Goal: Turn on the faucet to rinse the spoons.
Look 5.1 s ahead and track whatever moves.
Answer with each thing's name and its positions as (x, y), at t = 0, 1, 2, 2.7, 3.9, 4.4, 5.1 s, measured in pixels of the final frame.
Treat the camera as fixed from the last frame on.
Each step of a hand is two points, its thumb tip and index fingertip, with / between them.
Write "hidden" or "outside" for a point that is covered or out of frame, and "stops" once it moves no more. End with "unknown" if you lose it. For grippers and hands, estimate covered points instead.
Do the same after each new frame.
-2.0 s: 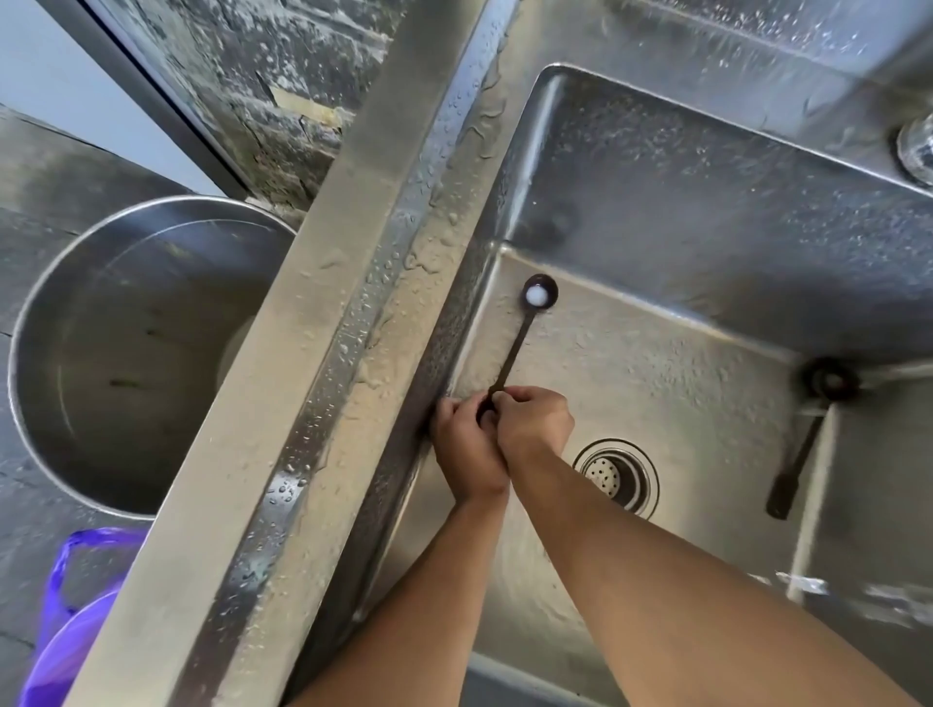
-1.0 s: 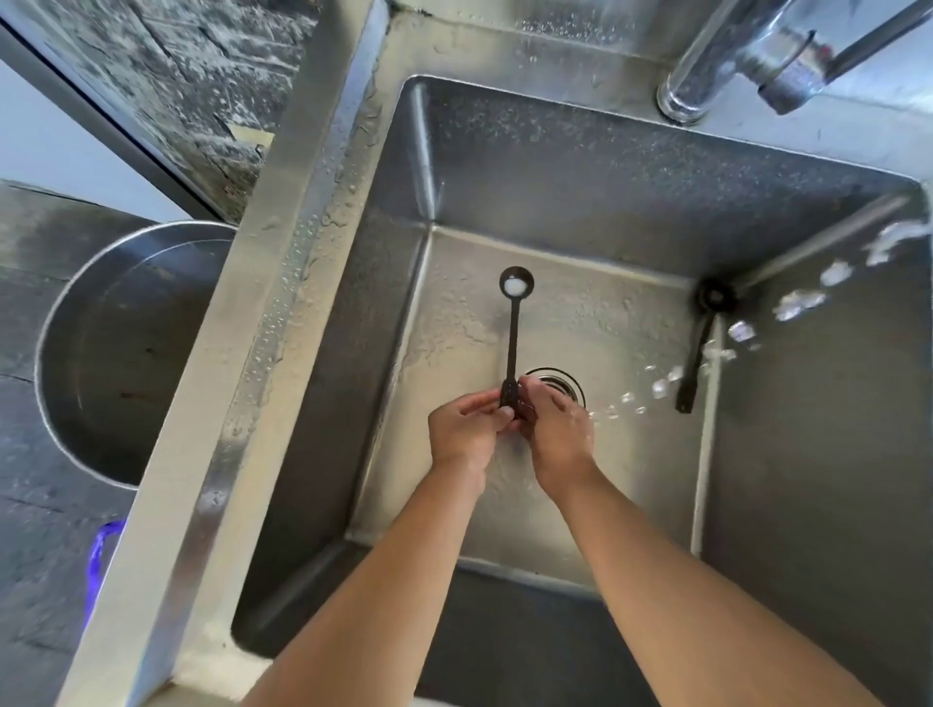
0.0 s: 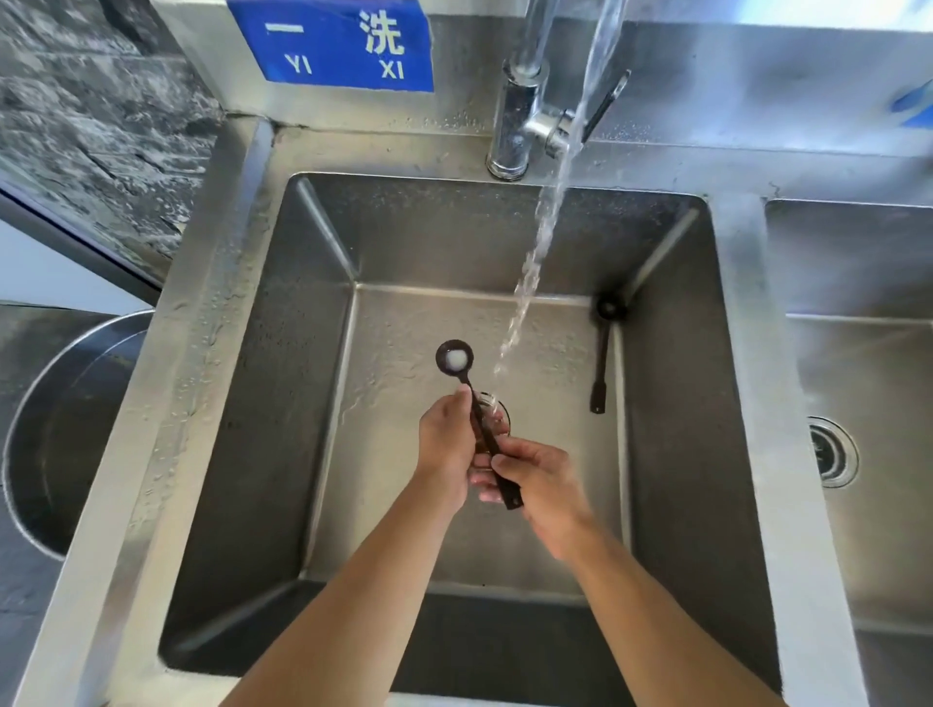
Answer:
dark brown long-handled measuring spoon: (483, 424) (504, 487) (520, 486) (502, 476) (500, 467) (505, 463) (493, 468)
left hand: (462, 389)/(491, 412) (478, 439)/(489, 426) (487, 435)/(502, 417) (468, 396)/(483, 419) (480, 412)/(490, 406) (487, 405)/(498, 399) (461, 365)/(480, 408)
right hand: (493, 463)/(475, 454) (507, 491)/(486, 499) (525, 485)/(503, 495) (505, 480)/(510, 495) (511, 475)/(495, 492) (518, 469)/(503, 502) (494, 474)/(487, 488)

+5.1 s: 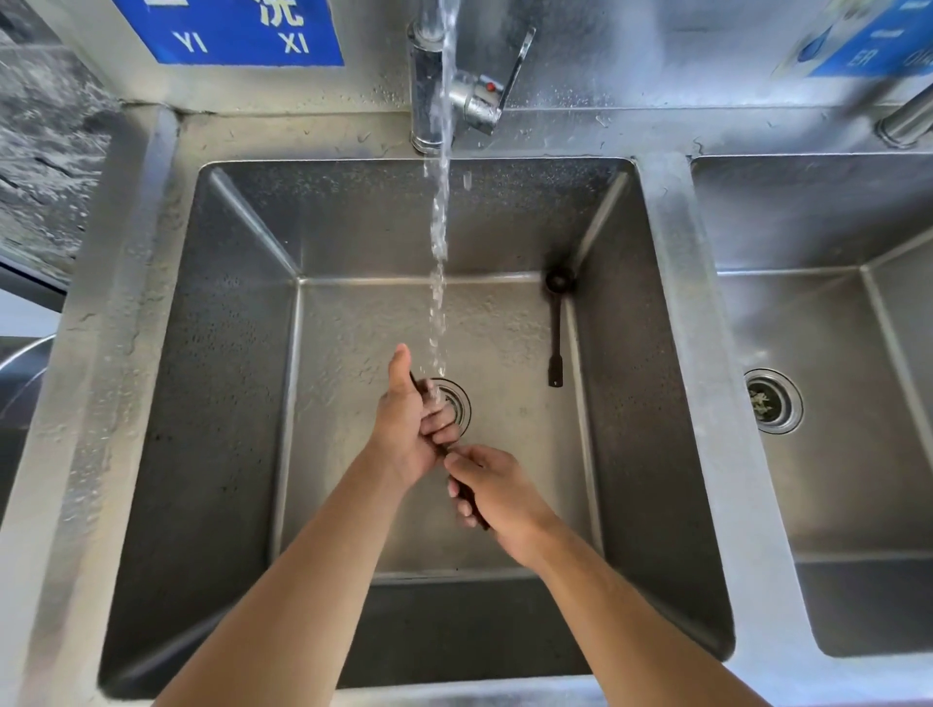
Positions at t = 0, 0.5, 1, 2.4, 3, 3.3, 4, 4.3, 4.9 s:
dark brown long-handled measuring spoon: (449, 450) (422, 381) (412, 364) (504, 377) (525, 338) (524, 331) stops
left hand: (408, 351)/(430, 392) (417, 376)/(427, 369) (421, 373)/(433, 375) (514, 415)/(530, 405) (522, 367)/(520, 362) (522, 360)/(521, 358) (522, 359)/(518, 366) (495, 395)/(490, 405) (392, 426)/(378, 425)
right hand: (450, 456)/(444, 472) (434, 403)/(422, 411) (431, 385)/(422, 412) (520, 421)/(514, 448) (524, 396)/(513, 405) (526, 389)/(522, 396) (523, 381)/(521, 396) (505, 396)/(515, 386) (486, 401)/(502, 385)

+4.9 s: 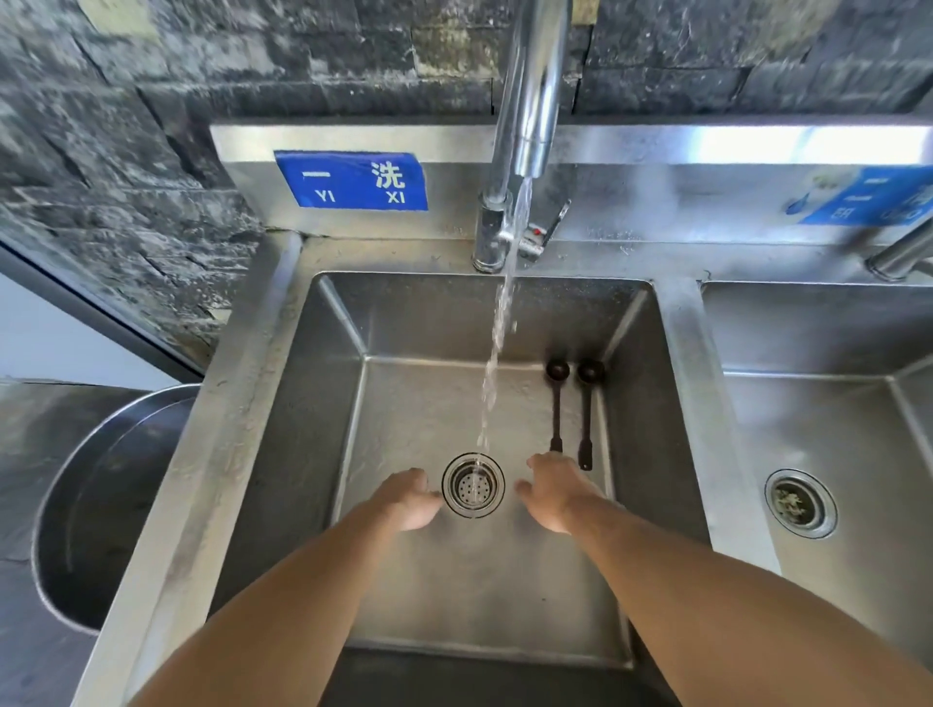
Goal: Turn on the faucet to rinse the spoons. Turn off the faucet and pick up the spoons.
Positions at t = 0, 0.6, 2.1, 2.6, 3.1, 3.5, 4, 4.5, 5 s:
dark brown long-handled measuring spoon: (557, 410) (557, 410) (557, 410) (557, 410) (557, 410) (557, 410) (560, 411) (548, 417) (526, 436)
dark brown long-handled measuring spoon: (588, 414) (588, 414) (588, 414) (588, 414) (588, 414) (588, 414) (588, 411) (578, 416) (571, 432)
left hand: (436, 493)/(422, 492) (434, 291)/(446, 262) (434, 278)/(463, 249) (453, 292)/(460, 272) (493, 352)/(491, 352) (536, 395)/(536, 389) (562, 410)/(549, 418) (543, 421)/(544, 426) (530, 432)/(528, 434)
right hand: (520, 478)/(535, 464) (543, 274)/(567, 257) (551, 234)/(549, 240) (545, 244)/(569, 234) (619, 377)/(612, 378) (612, 426)/(602, 422) (595, 421)/(591, 420) (588, 424)/(581, 423) (583, 438)/(577, 434)

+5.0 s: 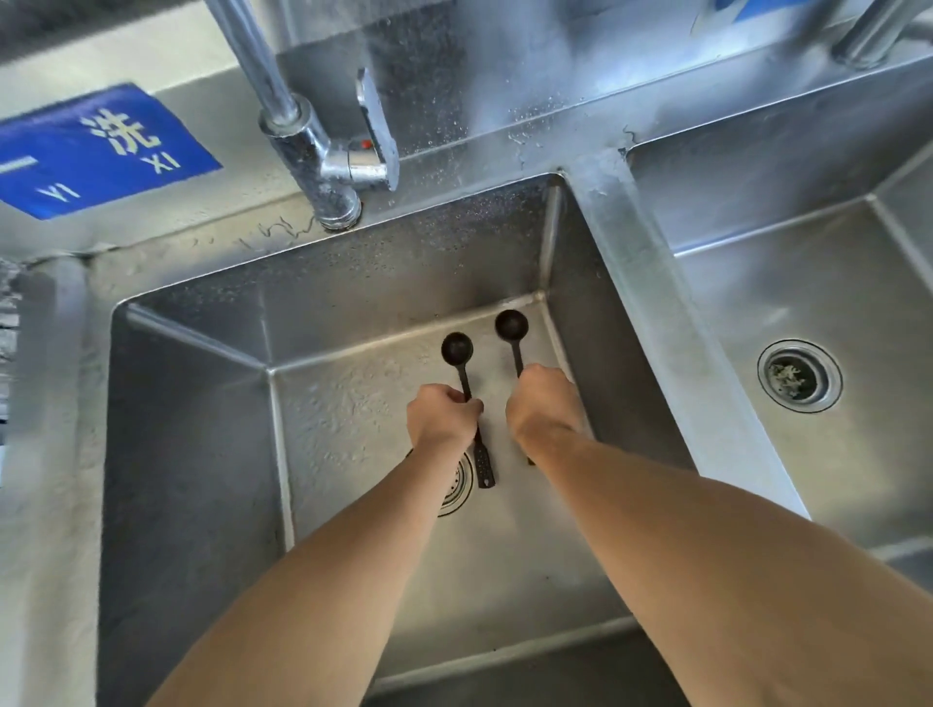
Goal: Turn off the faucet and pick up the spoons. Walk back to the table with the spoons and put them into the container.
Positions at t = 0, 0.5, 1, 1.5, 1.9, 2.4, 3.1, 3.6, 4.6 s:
dark brown long-handled measuring spoon: (471, 410) (399, 503) (283, 636) outside outside outside outside hidden hidden
dark brown long-handled measuring spoon: (522, 388) (500, 471) (449, 574) (311, 669) outside outside outside hidden hidden
left hand: (475, 403)/(473, 407) (406, 505)/(400, 504) (265, 640)/(278, 669) outside outside outside outside unknown
right hand: (536, 392)/(529, 387) (522, 494)/(517, 484) (478, 587)/(459, 581) (315, 706)/(324, 667) outside outside outside unknown

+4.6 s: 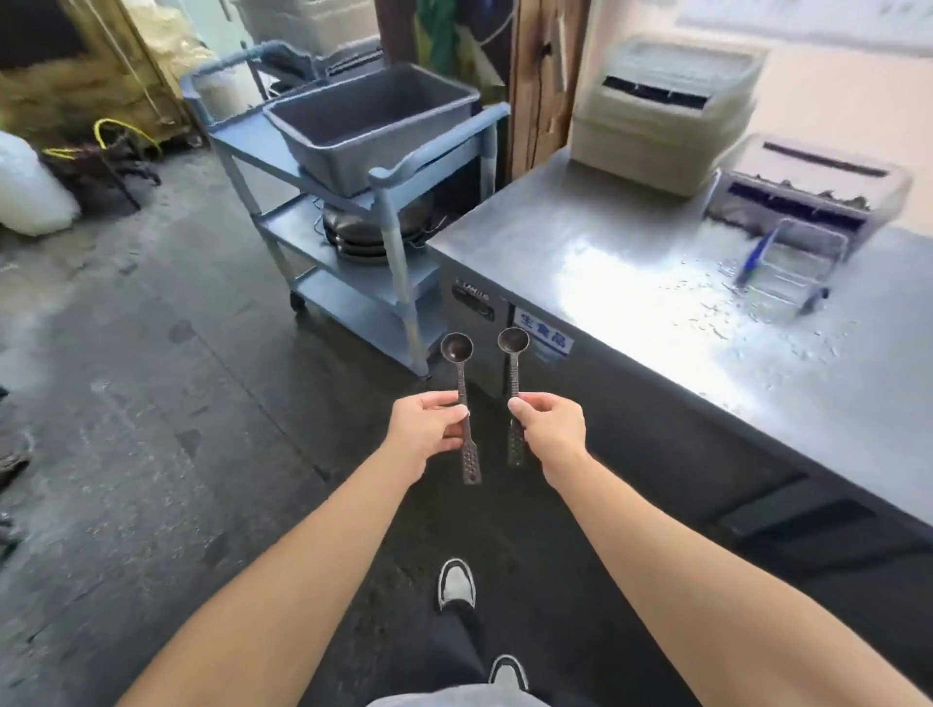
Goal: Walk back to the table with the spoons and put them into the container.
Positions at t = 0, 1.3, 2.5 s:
dark brown long-handled measuring spoon: (464, 408) (720, 276) (789, 245)
dark brown long-handled measuring spoon: (515, 396) (758, 302) (813, 262)
left hand: (463, 414)/(459, 401) (718, 280)/(720, 272) (783, 244)/(787, 242)
right hand: (513, 399)/(514, 397) (760, 303)/(759, 303) (818, 263)/(811, 265)

